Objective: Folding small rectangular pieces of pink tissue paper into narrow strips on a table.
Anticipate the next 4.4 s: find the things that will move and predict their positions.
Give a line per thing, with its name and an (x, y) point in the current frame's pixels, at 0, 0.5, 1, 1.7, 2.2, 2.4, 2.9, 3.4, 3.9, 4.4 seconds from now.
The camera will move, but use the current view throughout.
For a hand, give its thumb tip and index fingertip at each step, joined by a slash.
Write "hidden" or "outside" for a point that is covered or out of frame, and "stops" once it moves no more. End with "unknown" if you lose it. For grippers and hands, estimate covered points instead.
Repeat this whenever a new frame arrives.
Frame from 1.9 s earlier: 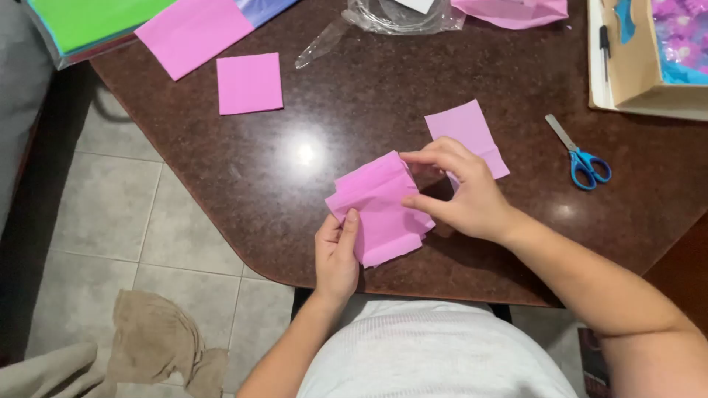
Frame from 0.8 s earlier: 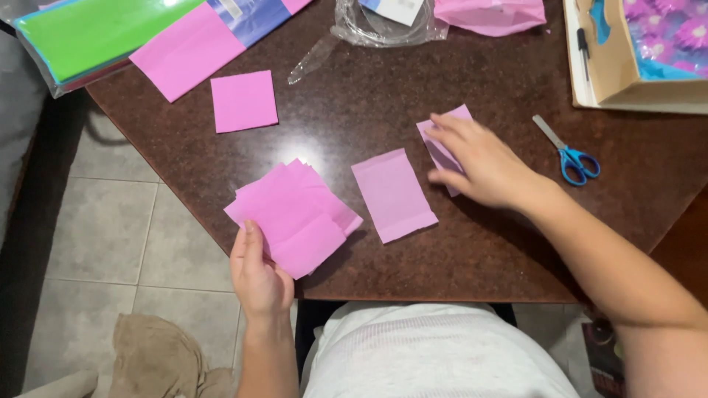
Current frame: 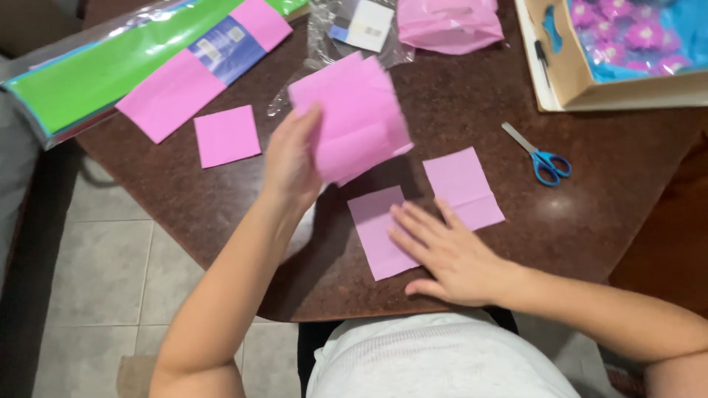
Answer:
stack of pink tissue paper sheets: (352, 117) (385, 137) (378, 136) (340, 117) (359, 123) (367, 128) (377, 137) (311, 106) (374, 131) (384, 130)
pink tissue paper rectangle pile: hidden hidden hidden (416, 124) (428, 109) stops
left hand: (318, 106)/(323, 100) (363, 130)/(371, 121) (358, 127)/(367, 121) (310, 106)/(317, 102) (325, 112)/(332, 111) (339, 122)/(347, 122) (351, 125)/(358, 119) (275, 95)/(280, 87) (345, 124)/(355, 116) (360, 128)/(375, 120)
right hand: (404, 298)/(388, 231) (460, 211)/(455, 166) (394, 128)/(404, 124) (427, 113)/(432, 104) (408, 121)/(407, 111) (393, 139)/(398, 120) (406, 118)/(407, 91) (432, 113)/(429, 72) (392, 132)/(409, 83) (402, 125)/(418, 106)

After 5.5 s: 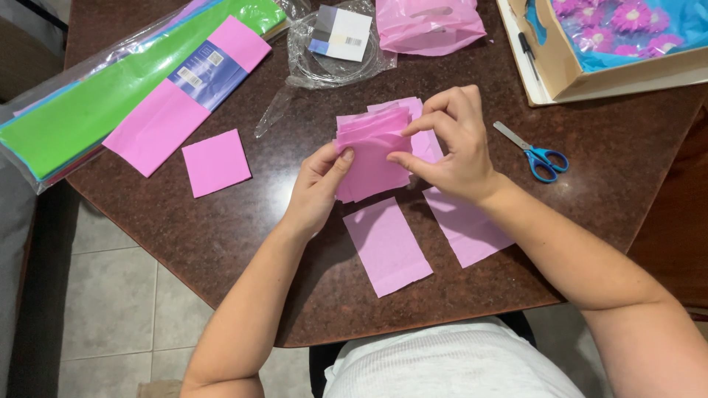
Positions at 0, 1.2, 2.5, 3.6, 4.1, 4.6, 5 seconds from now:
stack of pink tissue paper sheets: (373, 153) (312, 135) (368, 153) (359, 148) (367, 153) (381, 181) (384, 184)
left hand: (348, 151)/(364, 141) (286, 121)/(288, 114) (350, 159)/(359, 142) (332, 143)/(336, 128) (370, 168)/(363, 154) (383, 176)/(392, 167) (385, 176)/(391, 161)
right hand: (391, 150)/(406, 132) (393, 197)/(392, 188) (386, 134)/(400, 125) (465, 176)/(466, 151) (388, 163)/(392, 128) (393, 158)/(411, 121) (396, 157)/(411, 127)

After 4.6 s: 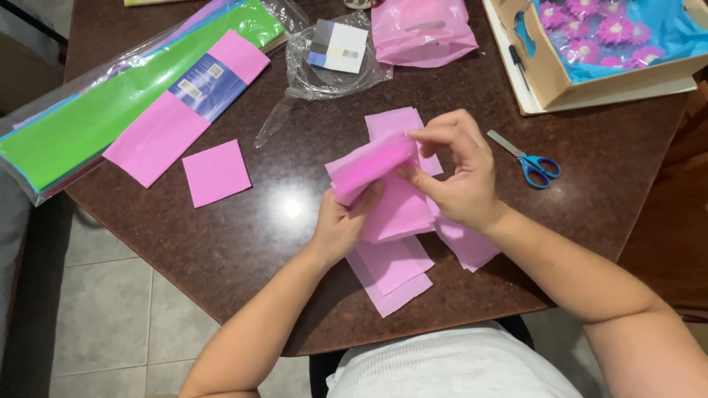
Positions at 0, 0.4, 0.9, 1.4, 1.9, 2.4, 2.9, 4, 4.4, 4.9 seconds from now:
stack of pink tissue paper sheets: (383, 188) (386, 190) (391, 196) (296, 135) (348, 159) (359, 173) (365, 189) (372, 181) (373, 183) (383, 189)
left hand: (385, 183)/(393, 174) (387, 183)/(392, 168) (389, 186)/(395, 179) (287, 135)/(293, 132) (344, 160)/(349, 151) (361, 172)/(367, 154) (351, 155)/(360, 166) (359, 180)/(379, 180) (361, 180)/(382, 179) (360, 169)/(379, 166)
right hand: (395, 165)/(412, 129) (397, 164)/(412, 136) (403, 161)/(415, 160) (428, 94)/(432, 91) (400, 111)/(408, 87) (375, 159)/(389, 130) (438, 109)/(437, 110) (395, 184)/(419, 161) (398, 177)/(412, 174) (489, 112)/(502, 111)

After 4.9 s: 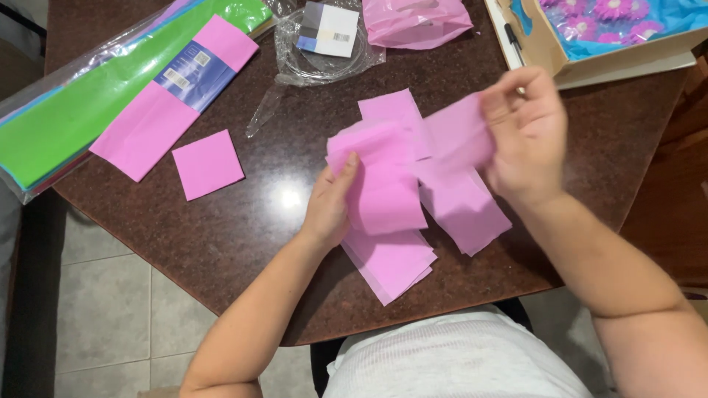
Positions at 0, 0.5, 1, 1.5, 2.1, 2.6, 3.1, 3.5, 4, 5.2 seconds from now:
stack of pink tissue paper sheets: (378, 177) (364, 165) (373, 169) (368, 174) (322, 142) (344, 147) (351, 152) (347, 151) (362, 159) (342, 132)
left hand: (354, 157)/(373, 154) (338, 142)/(357, 146) (355, 155)/(378, 164) (344, 155)/(367, 157) (286, 129)/(304, 122) (317, 147)/(348, 149) (327, 152)/(355, 160) (318, 149)/(347, 152) (326, 144)/(355, 149) (327, 140)/(294, 104)
right hand: (484, 93)/(498, 92) (455, 168)/(464, 160) (390, 148)/(395, 124) (424, 67)/(435, 67) (386, 91)/(394, 64) (363, 132)/(377, 105) (380, 124)/(380, 124) (375, 164)/(369, 164) (385, 111)/(386, 110) (394, 139)/(402, 131)

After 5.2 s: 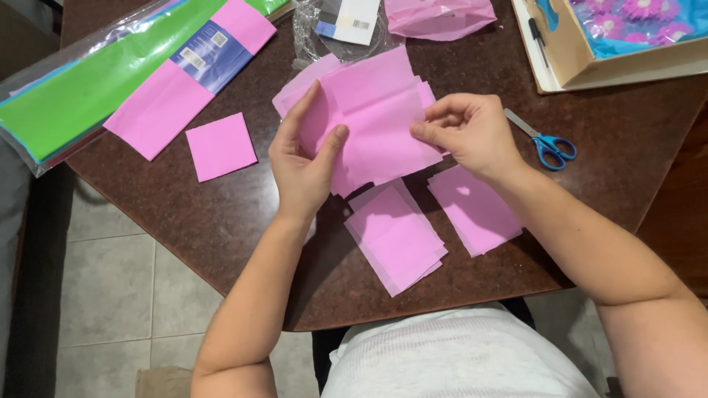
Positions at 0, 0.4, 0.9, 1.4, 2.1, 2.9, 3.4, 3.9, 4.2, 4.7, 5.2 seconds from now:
stack of pink tissue paper sheets: (360, 119) (289, 98) (343, 112) (365, 132) (392, 154) (394, 158) (395, 156) (392, 161) (390, 157) (329, 121) (347, 130)
left hand: (344, 126)/(314, 88) (282, 102)/(243, 75) (343, 130)/(309, 91) (373, 148)/(348, 106) (401, 172)/(355, 107) (367, 148)/(376, 147) (368, 151)/(377, 151) (372, 157)/(371, 151) (367, 154)/(366, 147) (296, 117)/(297, 118) (322, 123)/(317, 118)
right hand: (411, 129)/(419, 123) (413, 228)/(415, 204) (419, 205)/(430, 164) (488, 164)/(490, 156) (428, 148)/(441, 134) (441, 122)/(441, 121) (440, 122)/(441, 123) (435, 129)/(439, 130) (432, 124)/(435, 125) (435, 75)/(438, 80) (403, 89)/(390, 105)

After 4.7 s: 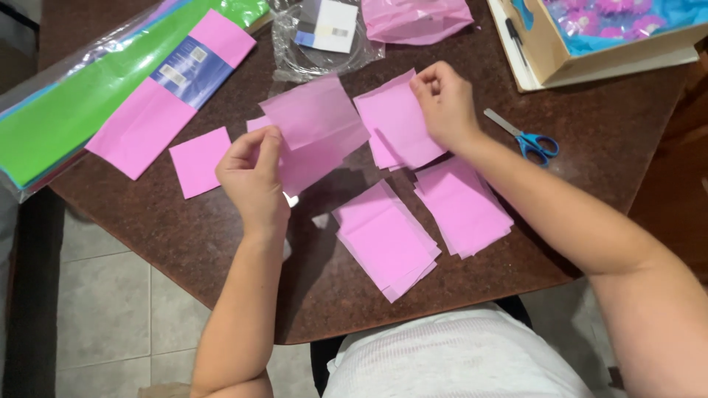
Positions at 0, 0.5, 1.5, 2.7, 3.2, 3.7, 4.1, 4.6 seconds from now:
stack of pink tissue paper sheets: (310, 133) (327, 141) (342, 150) hidden hidden hidden hidden hidden
pink tissue paper rectangle pile: (464, 206) (464, 206) (464, 206) (463, 202) (475, 181) stops
pink tissue paper rectangle pile: (387, 240) (387, 240) (387, 240) (387, 240) (387, 240) (378, 232) stops
pink tissue paper sheet: hidden hidden (387, 235) (387, 235) (387, 235) (378, 228) stops
left hand: (276, 131)/(277, 131) (302, 136)/(297, 131) (348, 158)/(306, 116) (397, 140)/(382, 92) (354, 272)/(342, 252) (375, 275)/(359, 245) (383, 277)/(376, 259) (378, 277)/(374, 257)
right hand: (415, 80)/(418, 86) (381, 98)/(370, 114) (384, 164)/(407, 116) (462, 224)/(455, 207) (430, 222)/(415, 191) (404, 224)/(400, 222) (402, 267)/(401, 254) (406, 254)/(405, 253)

